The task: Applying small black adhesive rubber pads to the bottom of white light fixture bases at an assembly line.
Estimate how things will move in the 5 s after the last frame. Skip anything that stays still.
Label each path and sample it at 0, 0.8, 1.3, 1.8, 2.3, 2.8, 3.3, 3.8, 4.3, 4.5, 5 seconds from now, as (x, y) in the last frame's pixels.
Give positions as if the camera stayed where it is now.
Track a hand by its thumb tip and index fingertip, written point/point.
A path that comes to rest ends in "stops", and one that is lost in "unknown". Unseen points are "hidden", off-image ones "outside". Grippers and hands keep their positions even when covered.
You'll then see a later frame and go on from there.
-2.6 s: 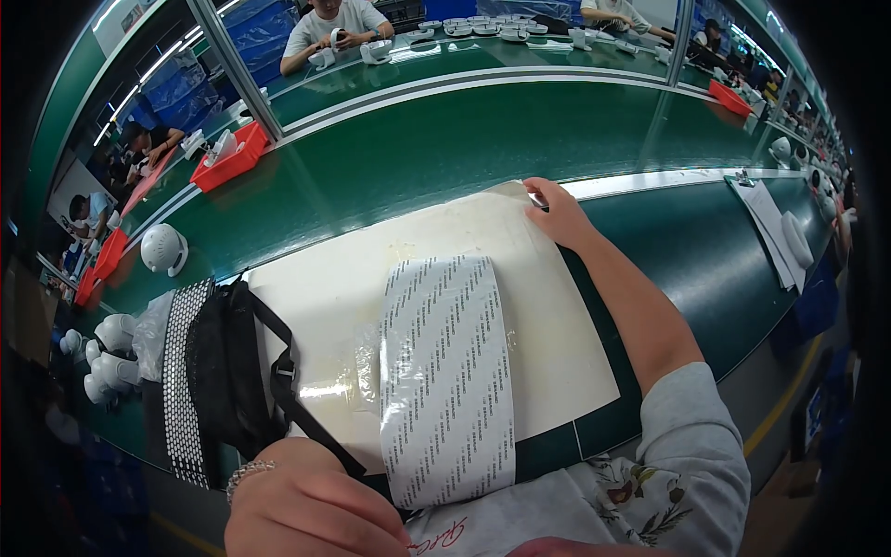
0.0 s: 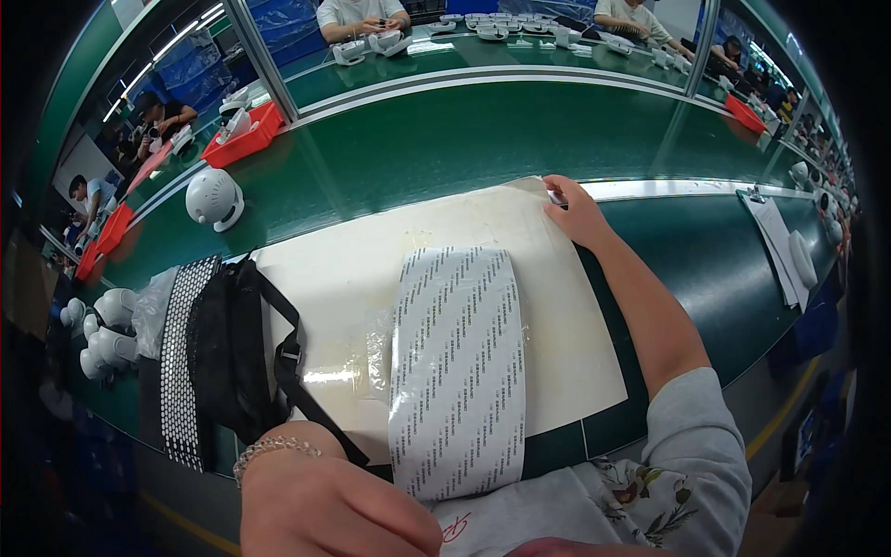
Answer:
adhesive pad sheet, black with white printed backing: (458, 370) (458, 370) (458, 370) (458, 370) (458, 370) (458, 370) (458, 370) (461, 380) (434, 378) (407, 381) (398, 384)
white light fixture with ring base: (213, 199) (213, 199) (213, 199) (213, 199) (213, 199) (213, 199) (213, 199) (213, 199) (213, 199) (213, 199) (337, 146)
left hand: outside (458, 349)/(422, 279) (478, 371)/(443, 308) outside outside outside (379, 305)/(371, 275) (363, 279)/(372, 266) (406, 316)/(391, 287) (410, 319)/(401, 304) (436, 345)/(418, 302)

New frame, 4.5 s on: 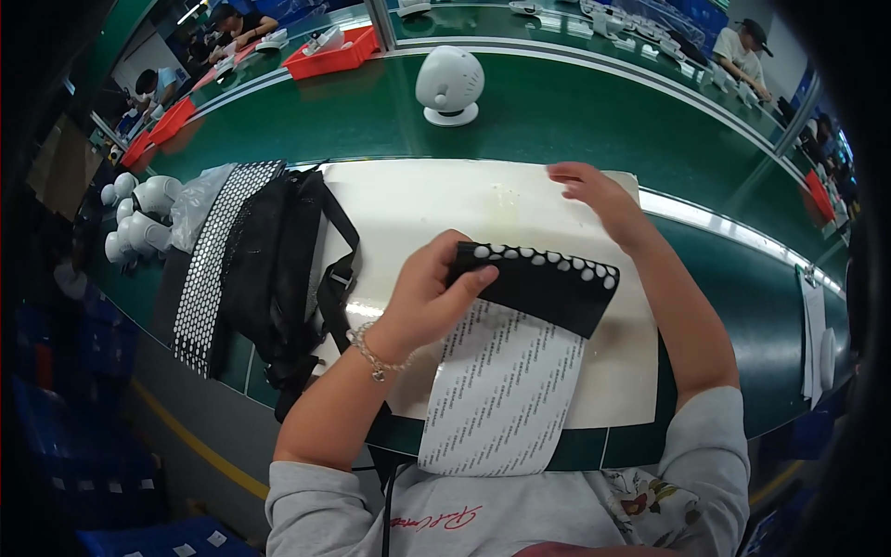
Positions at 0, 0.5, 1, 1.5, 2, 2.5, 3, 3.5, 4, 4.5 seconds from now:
adhesive pad sheet, black with white printed backing: (512, 343) (507, 351) (502, 356) (502, 389) (386, 488) (466, 447) (495, 439) (491, 442) (499, 439) (522, 435)
white light fixture with ring base: (450, 85) (465, 82) (491, 84) (548, 180) (506, 336) (512, 332) stops
small black rubber pad: hidden hidden hidden hidden hidden hidden hidden hidden (585, 432) (677, 292)
left hand: (490, 276)/(484, 258) (505, 310)/(499, 262) (507, 309)/(508, 260) (509, 326)/(507, 301) (332, 498)/(304, 477) (430, 452)/(403, 433) (464, 445)/(437, 425) (457, 442)/(436, 438) (465, 437)/(449, 420) (480, 442)/(470, 435)
right hand: (572, 183)/(552, 163) (456, 143)/(460, 118) (468, 138)/(476, 113) (595, 141)/(589, 135) (537, 295)/(520, 242) (559, 475)/(565, 418) (556, 424)/(567, 368) (567, 421)/(583, 422) (565, 420)/(586, 432) (582, 362)/(658, 308)

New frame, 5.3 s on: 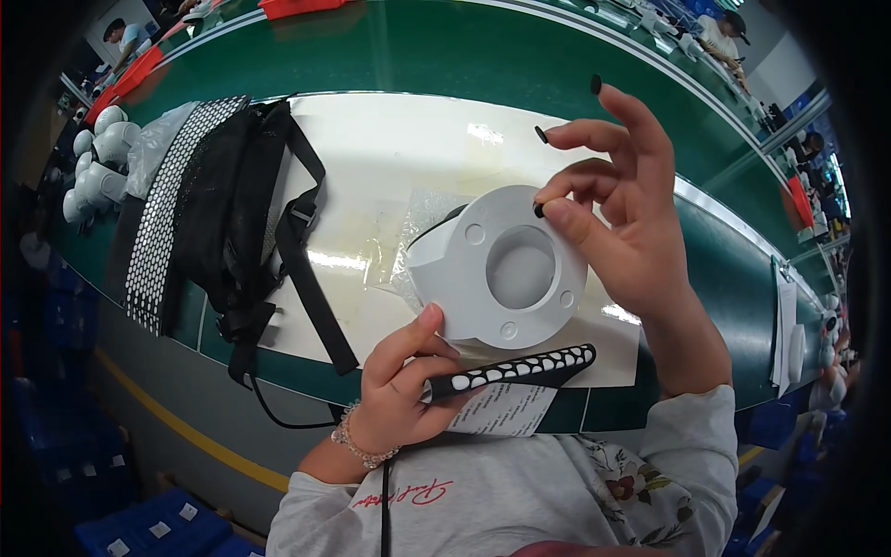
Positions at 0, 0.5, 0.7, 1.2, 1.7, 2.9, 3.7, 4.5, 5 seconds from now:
small black rubber pad: (539, 210) (552, 219) (556, 219) (559, 223) (552, 212) stops
small black rubber pad: (542, 135) (568, 183) (576, 167) (555, 154) (556, 163) (488, 235) stops
small black rubber pad: (596, 85) (642, 178) (626, 126) (602, 95) (650, 155) (521, 340) (511, 331) stops
right hand: (562, 211)/(596, 91) (576, 244)/(624, 173) (568, 237)/(625, 128) (575, 222)/(611, 92) (573, 245)/(618, 154) (531, 339)/(540, 333) (533, 375)/(533, 365) (579, 310)/(576, 297) (575, 318)/(587, 281)

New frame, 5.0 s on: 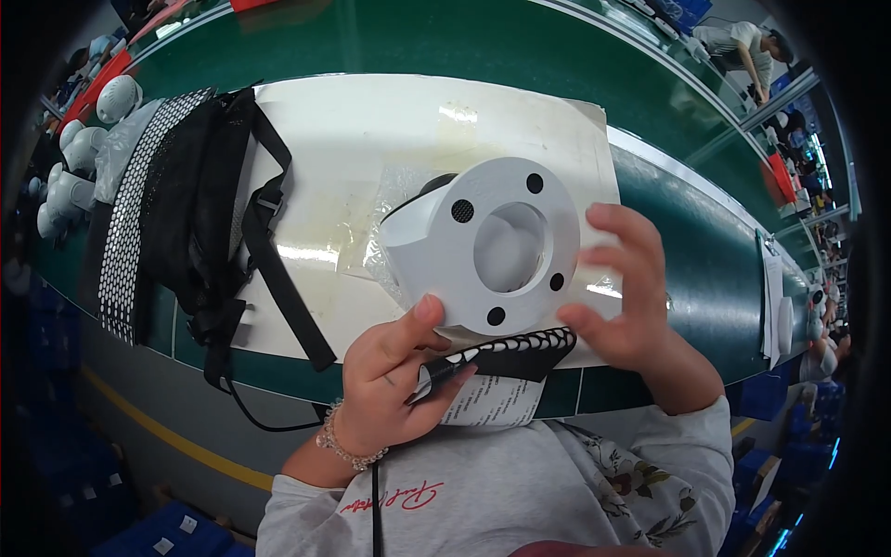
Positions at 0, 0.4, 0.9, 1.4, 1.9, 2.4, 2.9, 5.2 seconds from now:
adhesive pad sheet, black with white printed backing: (498, 368) (497, 379) (494, 377) (477, 374) (468, 369) (471, 368) (477, 371) (485, 377)
white light fixture with ring base: (483, 246) (474, 256) (635, 88) (656, 106) stops
small black rubber pad: (535, 182) (519, 195) hidden hidden hidden hidden hidden hidden
small black rubber pad: (462, 210) (443, 226) hidden hidden hidden hidden hidden hidden
left hand: (450, 366)/(430, 365) (451, 382)/(435, 363) (444, 375)/(422, 369) (432, 374)/(420, 358) (429, 364)/(403, 322) (435, 361)/(405, 321) (441, 366)/(412, 325) (452, 378)/(419, 332)
right hand: (566, 296)/(577, 255) (557, 265)/(534, 221) (622, 109)/(621, 93) (595, 130)/(585, 111) (592, 129)/(582, 108) (597, 124)/(599, 102) (593, 122)/(598, 105) unknown

